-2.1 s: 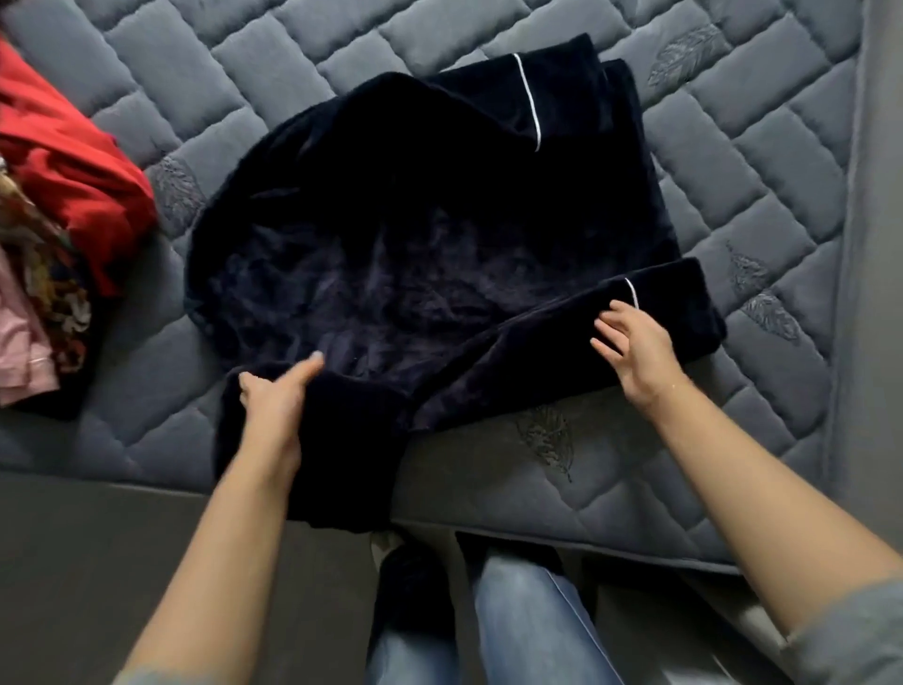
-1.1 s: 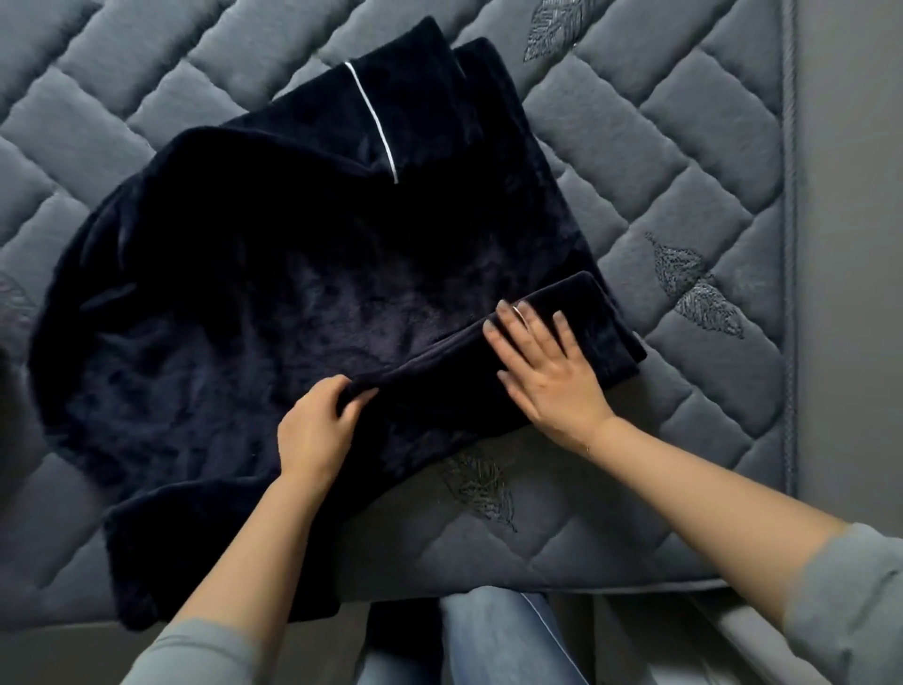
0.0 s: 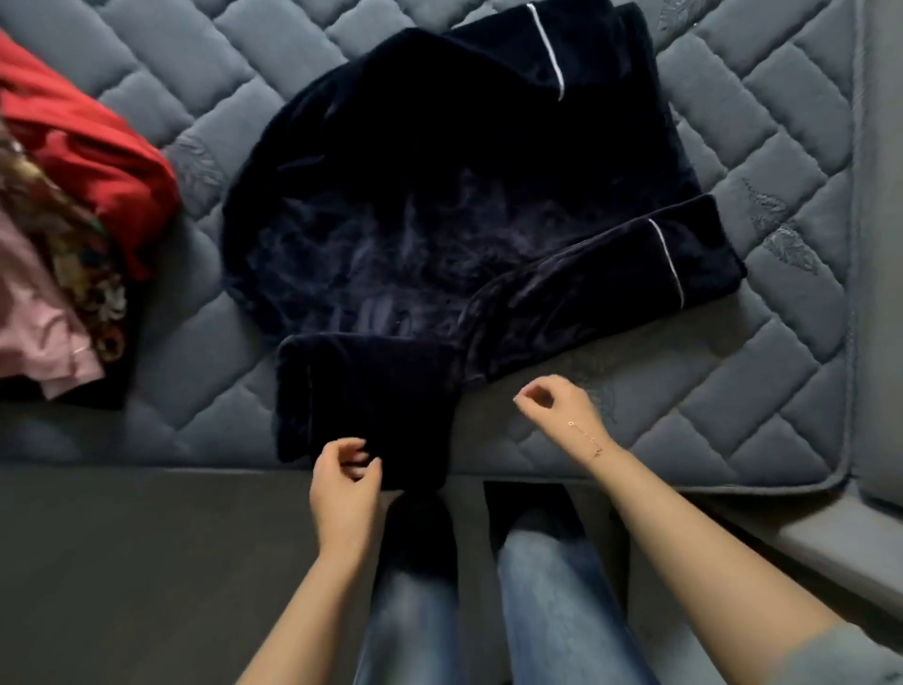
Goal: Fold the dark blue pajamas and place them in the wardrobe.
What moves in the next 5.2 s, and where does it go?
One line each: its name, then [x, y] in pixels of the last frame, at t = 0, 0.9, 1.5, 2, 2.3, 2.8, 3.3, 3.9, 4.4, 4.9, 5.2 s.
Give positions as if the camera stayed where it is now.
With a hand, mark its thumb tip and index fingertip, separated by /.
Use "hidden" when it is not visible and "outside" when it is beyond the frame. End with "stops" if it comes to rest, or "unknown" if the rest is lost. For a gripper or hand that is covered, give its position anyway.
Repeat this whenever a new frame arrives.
dark blue velvet pajama top: [459, 226] [443, 221] [469, 223] [487, 208] [469, 210] [470, 215] [485, 208] [484, 193] [461, 191] [455, 217] [462, 220]
left hand: [379, 457]/[369, 441] [303, 267]/[323, 257] [326, 359]/[332, 343] [340, 279]/[384, 282] [420, 324]/[427, 315] [428, 362]/[433, 356] [518, 288]/[498, 248] [443, 169]/[428, 121] outside [400, 137]/[382, 94] [386, 123]/[369, 105]
right hand: [519, 396]/[520, 400] [410, 207]/[425, 181] [472, 375]/[455, 390] [705, 139]/[685, 117] [710, 244]/[691, 241] [696, 266]/[691, 259] [583, 279]/[574, 237] [609, 170]/[601, 158] [547, 16]/outside [559, 68]/[531, 37] [570, 61]/[564, 35]

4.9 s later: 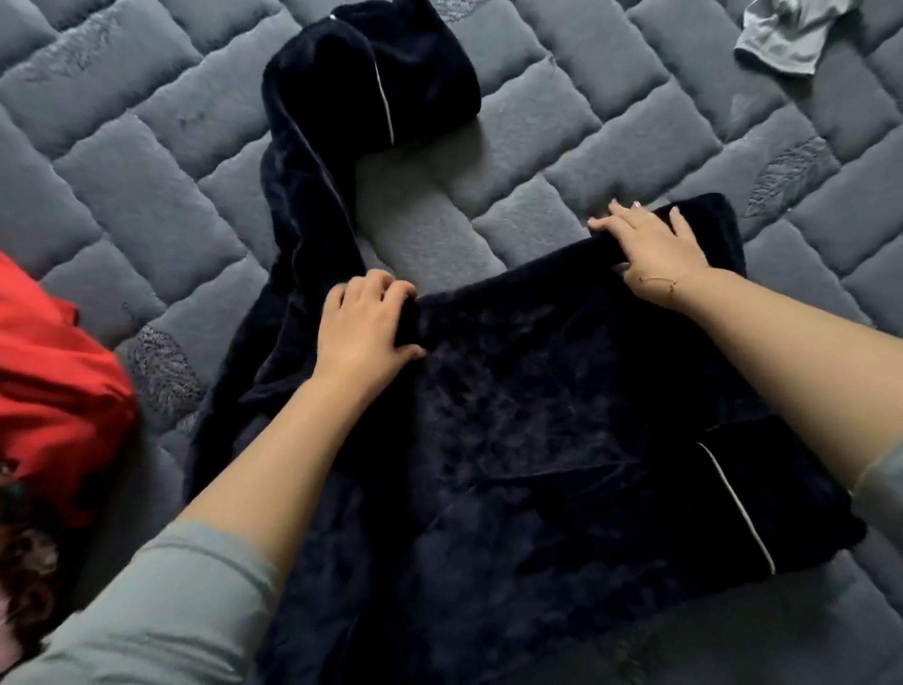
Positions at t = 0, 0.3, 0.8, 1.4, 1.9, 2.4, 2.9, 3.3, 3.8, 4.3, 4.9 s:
dark blue velvet pajama top: [487, 431] [498, 456] [513, 501] [495, 569] [467, 548] [452, 551] [494, 536] [515, 567] [523, 537] [537, 521] [560, 556]
left hand: [427, 346]/[408, 288] [411, 345]/[391, 323] [466, 578]/[487, 506] [275, 508]/[255, 485] [261, 549]/[246, 550] [307, 498]/[306, 492] [349, 578]/[356, 510] [371, 600]/[367, 608] [357, 476]/[356, 461] [446, 543]/[432, 543] [447, 613]/[346, 616]
right hand: [628, 261]/[595, 216] [647, 268]/[641, 234] [756, 511]/[733, 455] [387, 445]/[410, 424] [405, 434]/[434, 406] [410, 294]/[402, 307] [593, 469]/[582, 462] [617, 477]/[612, 483] [720, 485]/[712, 468] [727, 423]/[732, 436] [807, 516]/[804, 505]

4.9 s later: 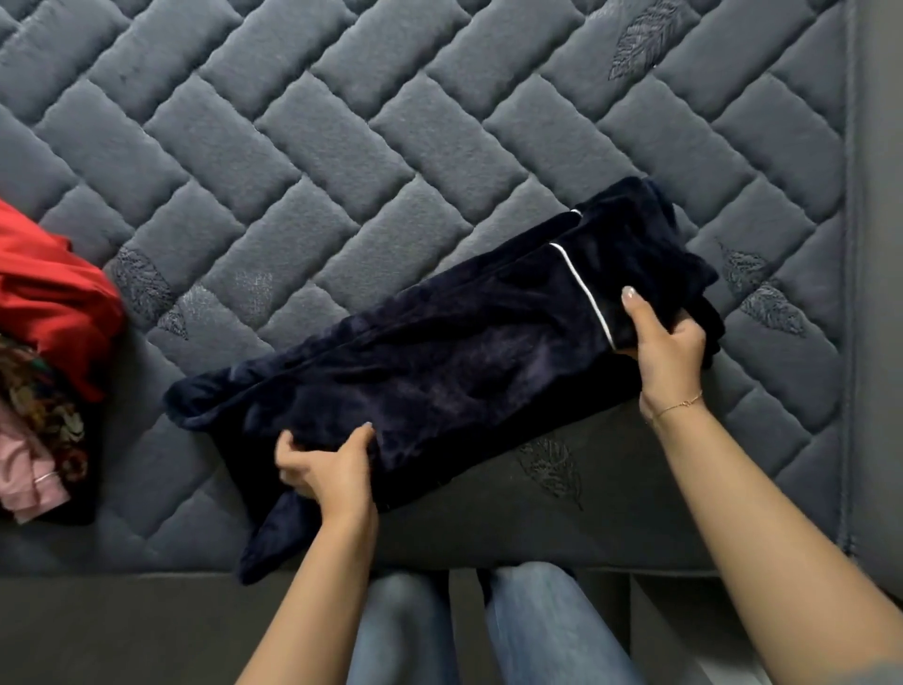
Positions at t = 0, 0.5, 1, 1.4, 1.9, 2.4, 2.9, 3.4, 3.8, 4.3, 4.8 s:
dark blue velvet pajama top: [451, 367] [455, 360] [448, 355] [435, 370] [399, 372] [435, 380] [469, 378] [355, 390] [264, 447] [290, 450] [278, 451]
left hand: [368, 420]/[291, 431] [431, 353]/[409, 306] [344, 390]/[331, 349] [220, 388]/[209, 384] [235, 352]/[239, 327] [561, 364]/[562, 321] [601, 262]/[605, 288] [260, 356]/[345, 337] [129, 479]/[202, 442] [240, 492]/[219, 481] [205, 498]/[248, 477]
right hand: [625, 288]/[631, 286] [636, 302]/[638, 308] [443, 398]/[457, 402] [333, 435]/[333, 438] [439, 485]/[431, 441] [671, 383]/[645, 367] unknown

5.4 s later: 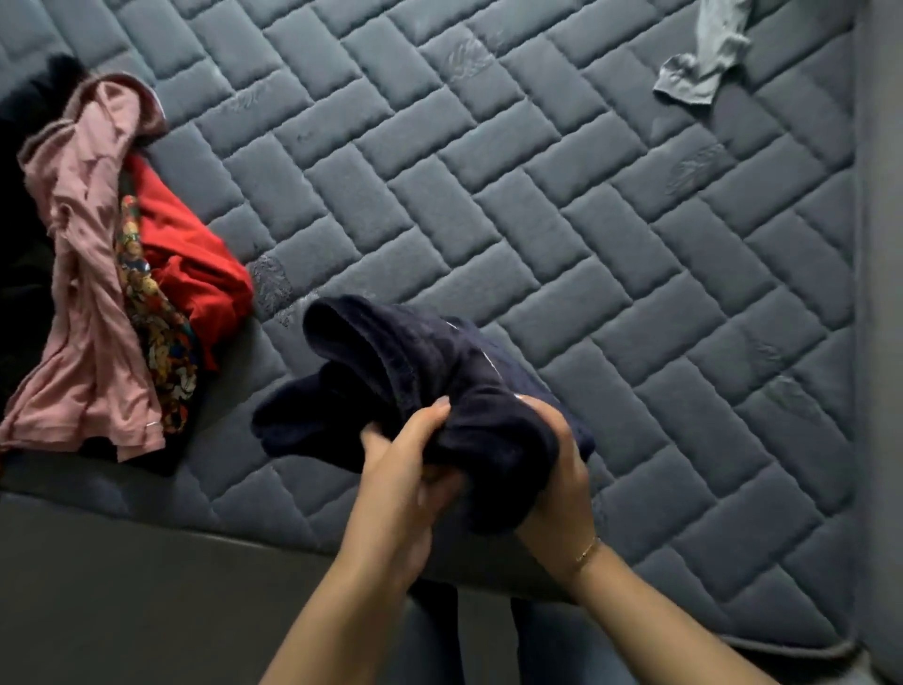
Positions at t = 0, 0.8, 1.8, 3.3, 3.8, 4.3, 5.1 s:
dark blue velvet pajama top: [430, 395] [610, 361] [524, 570] hidden hidden hidden hidden
left hand: [439, 402]/[414, 390] [566, 347]/[548, 347] [446, 587]/[452, 542] unknown
right hand: [480, 450]/[503, 398] [659, 381]/[655, 388] [624, 549]/[579, 488] unknown

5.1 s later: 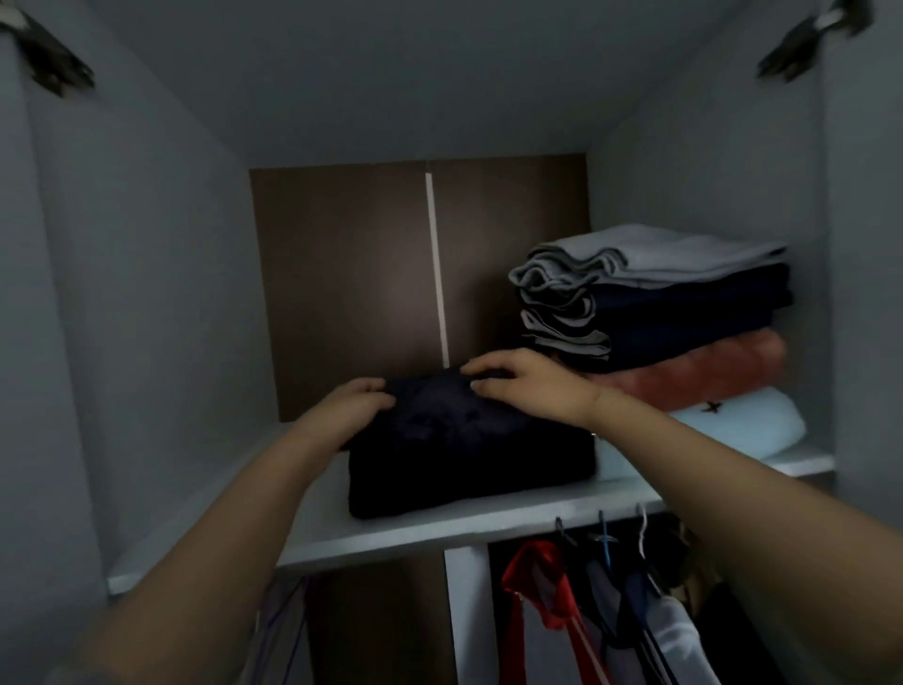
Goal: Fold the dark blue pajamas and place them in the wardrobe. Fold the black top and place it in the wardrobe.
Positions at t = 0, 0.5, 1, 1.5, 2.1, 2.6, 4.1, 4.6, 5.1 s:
dark blue velvet pajama top: [466, 445] [346, 580] hidden hidden hidden hidden hidden hidden hidden
left hand: [396, 396]/[392, 379] outside/[564, 632] unknown
right hand: [471, 387]/[460, 375] outside unknown

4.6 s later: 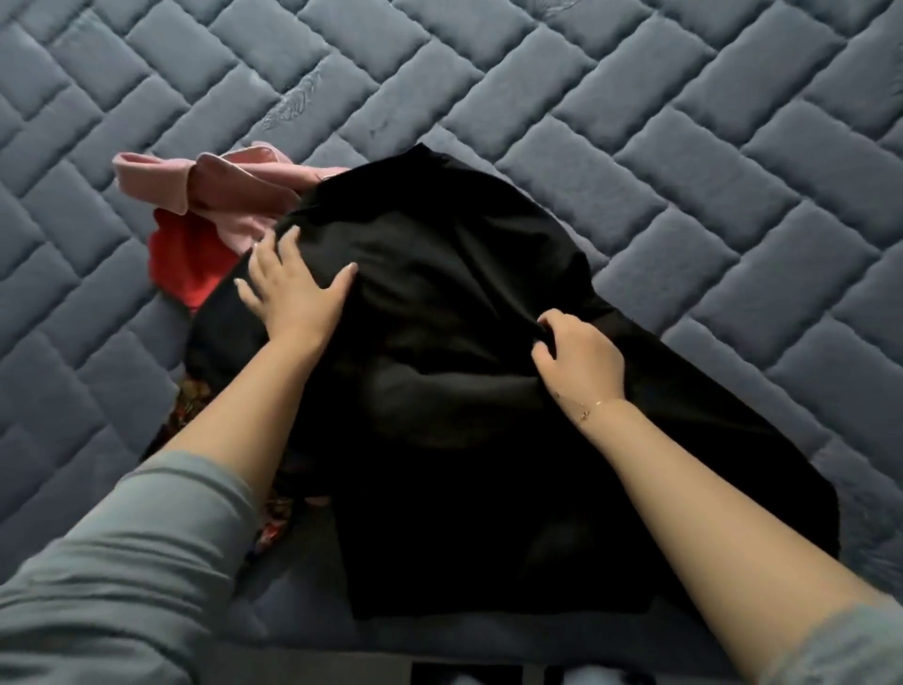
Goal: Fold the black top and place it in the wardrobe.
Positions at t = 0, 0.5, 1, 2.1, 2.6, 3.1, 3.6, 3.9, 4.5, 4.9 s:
black top with patterned sleeves: [466, 395] [485, 431] [467, 473] hidden hidden hidden outside [881, 284] outside [869, 337]
left hand: [350, 262]/[291, 231] [412, 261]/[395, 279] [408, 414]/[390, 359] unknown
right hand: [541, 333]/[544, 316] [581, 433]/[603, 408] [498, 378]/[498, 351] unknown

